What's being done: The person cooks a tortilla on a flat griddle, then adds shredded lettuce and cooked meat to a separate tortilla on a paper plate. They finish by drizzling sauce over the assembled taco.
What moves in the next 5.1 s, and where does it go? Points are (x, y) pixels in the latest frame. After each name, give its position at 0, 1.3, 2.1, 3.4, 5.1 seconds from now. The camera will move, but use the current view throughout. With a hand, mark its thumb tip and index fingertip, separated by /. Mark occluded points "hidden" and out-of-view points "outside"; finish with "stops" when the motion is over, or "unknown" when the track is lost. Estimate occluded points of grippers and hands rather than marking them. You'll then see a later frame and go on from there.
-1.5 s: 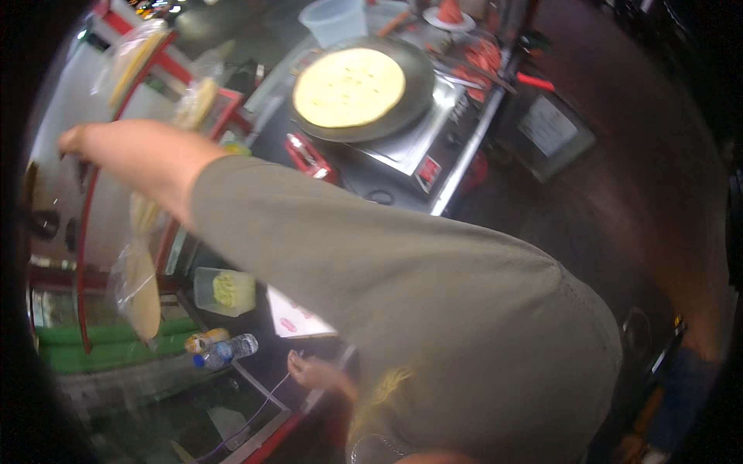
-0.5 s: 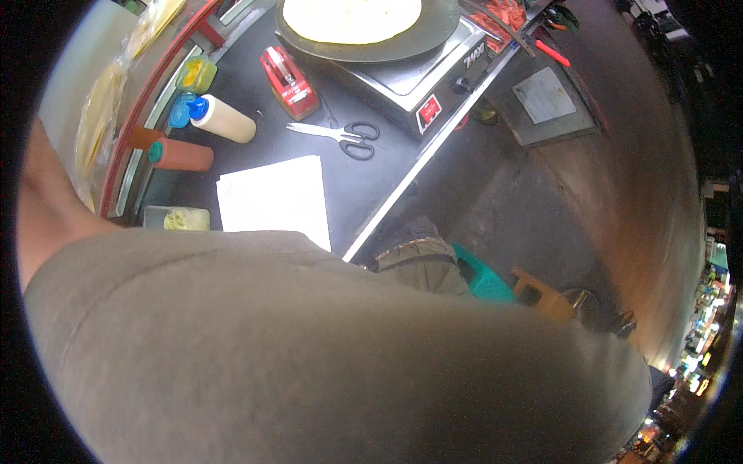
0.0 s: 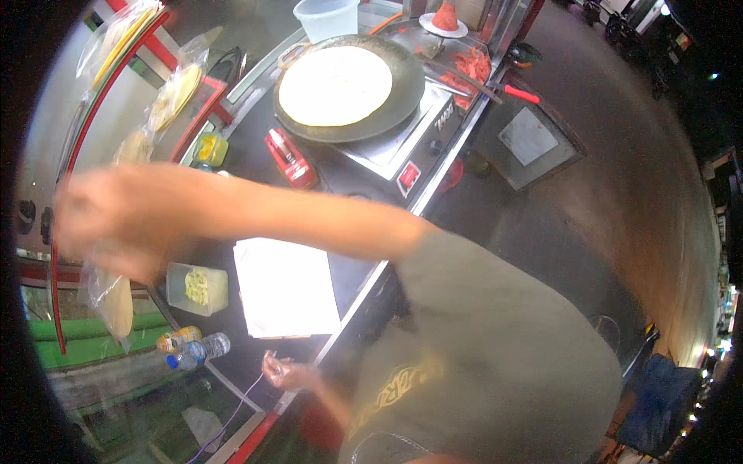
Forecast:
long red-handled knife: (493, 85) (525, 91) (520, 73) (501, 37) (455, 46)
thin metal tongs: (464, 80) (491, 87) (424, 67) (479, 67) (345, 117)
left hand: (267, 358)/(270, 351) (496, 112)/(501, 119) (437, 84)/(413, 83) (489, 96)/(470, 93) (371, 156)/(344, 150)
right hand: (122, 263)/(106, 256) (533, 117)/(532, 111) (558, 116)/(556, 106) (515, 82)/(507, 62) (509, 65)/(491, 52)

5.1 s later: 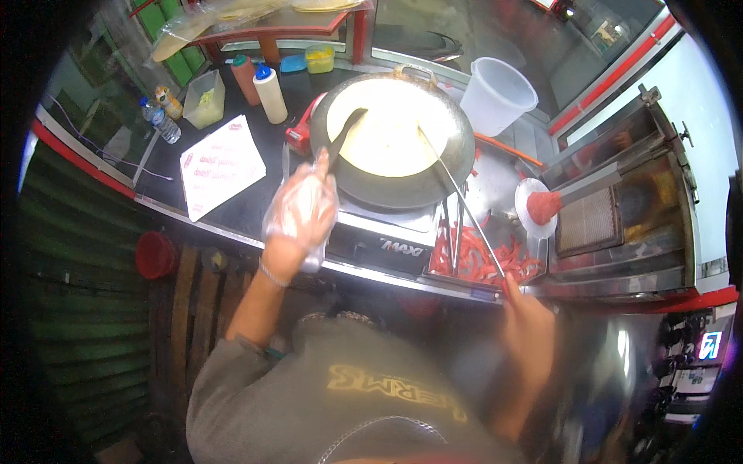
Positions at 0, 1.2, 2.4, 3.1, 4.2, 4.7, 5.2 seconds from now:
round tortilla: (389, 126) (380, 117) (399, 100) (396, 107) (425, 131) (410, 139) (396, 124)
long red-handled knife: (467, 211) (492, 191) (453, 221) (458, 242) (494, 268) (526, 269) (512, 264)
thin metal tongs: (339, 142) (335, 158) (324, 136) (374, 143) (356, 154) (367, 179) (416, 201)
left hand: (318, 186)/(313, 158) (319, 189)/(318, 164) (308, 187)/(302, 146) (357, 173)/(354, 146) (334, 194)/(334, 164) (338, 217)/(340, 184) (411, 235)/(404, 203)
right hand: (511, 303)/(513, 271) (526, 253)/(525, 232) (472, 311)/(473, 282) (488, 299)/(482, 279) (515, 346)/(514, 323) (524, 380)/(538, 356) (487, 346)/(505, 330)

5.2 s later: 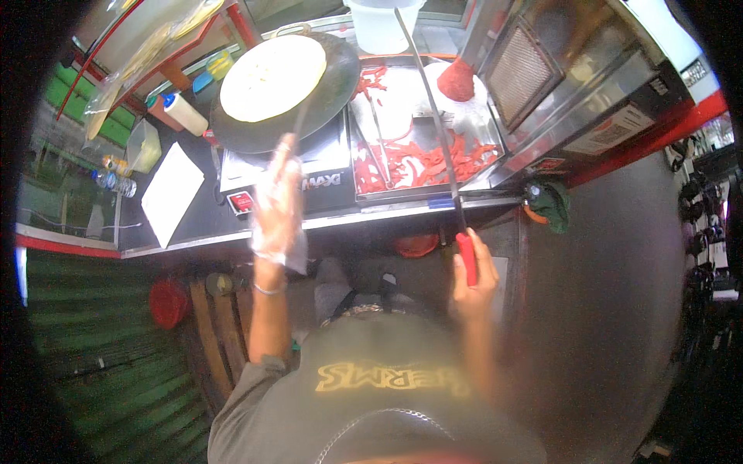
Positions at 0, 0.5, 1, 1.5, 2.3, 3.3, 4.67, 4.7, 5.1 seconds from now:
long red-handled knife: (446, 151) (469, 113) (467, 98) (467, 121) (466, 157) (479, 215) (467, 161) (468, 172) (475, 203)
thin metal tongs: (298, 128) (398, 154) (411, 158) (408, 153) (407, 121) (398, 120) (403, 124) (404, 124) (405, 115)
left hand: (302, 159)/(294, 136) (390, 205)/(385, 181) (403, 213)/(400, 189) (404, 204)/(399, 183) (403, 156)/(406, 146) (391, 159)/(389, 143) (400, 161)/(410, 160) (400, 157)/(410, 157) (405, 140)/(410, 157)
right hand: (461, 255)/(472, 228) (471, 194)/(482, 163) (470, 168)/(481, 138) (471, 210)/(483, 183) (471, 244)/(483, 216) (489, 289)/(497, 260) (473, 233)/(485, 205) (474, 236)/(486, 208) (481, 264)/(493, 235)

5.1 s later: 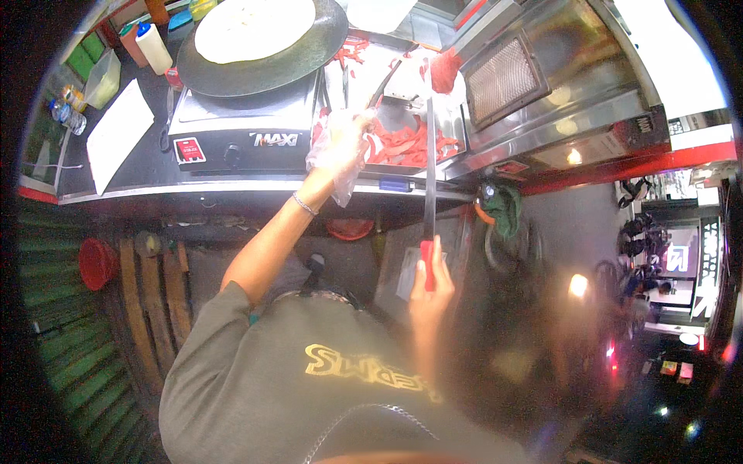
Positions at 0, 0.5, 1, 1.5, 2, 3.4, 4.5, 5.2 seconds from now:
long red-handled knife: (431, 191) (435, 199) (454, 90) (439, 121) (432, 171) (445, 98) (435, 176) (417, 198)
thin metal tongs: (380, 90) (375, 92) (382, 136) (377, 121) (380, 97) (375, 124) (385, 87) (368, 106)
left hand: (373, 114)/(373, 133) (365, 137)/(366, 125) (367, 189)/(365, 163) (366, 168)/(365, 149) (366, 135)/(370, 146) (363, 178)/(368, 167) (373, 117)/(375, 127) (350, 138)/(358, 146)
right hand: (427, 253)/(443, 226) (434, 284)/(446, 256) (444, 159)/(461, 133) (427, 202)/(442, 179) (425, 246)/(441, 221) (438, 174)/(453, 149) (430, 255)/(447, 228) (420, 290)/(432, 264)

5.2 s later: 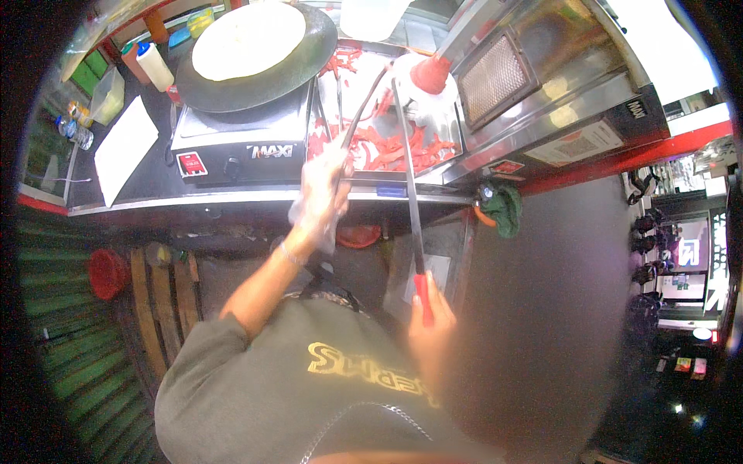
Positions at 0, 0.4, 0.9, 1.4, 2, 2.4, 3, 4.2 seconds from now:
long red-handled knife: (413, 203) (438, 95) (426, 132) (424, 179) (430, 199) (422, 166) (437, 86) (423, 158)
thin metal tongs: (360, 114) (372, 138) (372, 121) (378, 103) (373, 102) (364, 130) (368, 133) (378, 93)
left hand: (343, 146)/(352, 154) (353, 191)/(353, 173) (359, 165)/(365, 154) (365, 131)/(369, 145) (358, 128)/(367, 135) (344, 175)/(351, 174) (351, 182)/(351, 161) (363, 138)/(363, 145)
right hand: (420, 295)/(430, 268) (434, 165)/(450, 137) (420, 216)/(434, 193) (424, 254)/(441, 228) (434, 284)/(446, 254) (421, 255)/(433, 228) (433, 148)/(446, 124) (418, 243)/(431, 218)

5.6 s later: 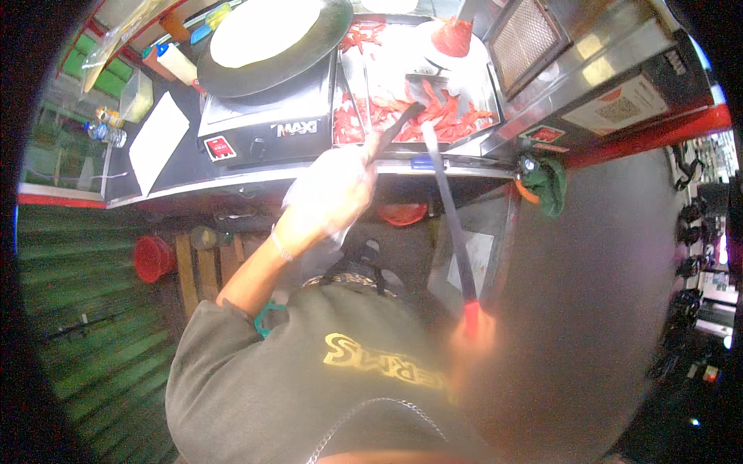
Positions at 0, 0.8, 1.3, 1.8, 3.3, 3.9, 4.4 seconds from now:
round tortilla: (266, 30) (266, 30) (266, 30) (282, 32) (215, 5) (273, 45) (108, 83)
long red-handled knife: (453, 226) (443, 239) (439, 196) (444, 198) hidden hidden hidden
thin metal tongs: (391, 132) (378, 130) (378, 101) (378, 101) (378, 101) (378, 101) hidden
black slotted tongs: (359, 104) (359, 104) (359, 104) (359, 104) outside (347, 28) (130, 74)
left hand: (371, 171)/(371, 144) (382, 190)/(390, 175) (320, 188)/(316, 169) (289, 42)/(302, 30) (149, 49)/(159, 44) (149, 161)/(154, 158) (134, 151)/(153, 137)
right hand: (468, 318)/(478, 307) (473, 324)/(482, 309) (446, 229)/(457, 210) (377, 117)/(389, 95) outside (372, 32)/(379, 37) (152, 63)/(144, 49)

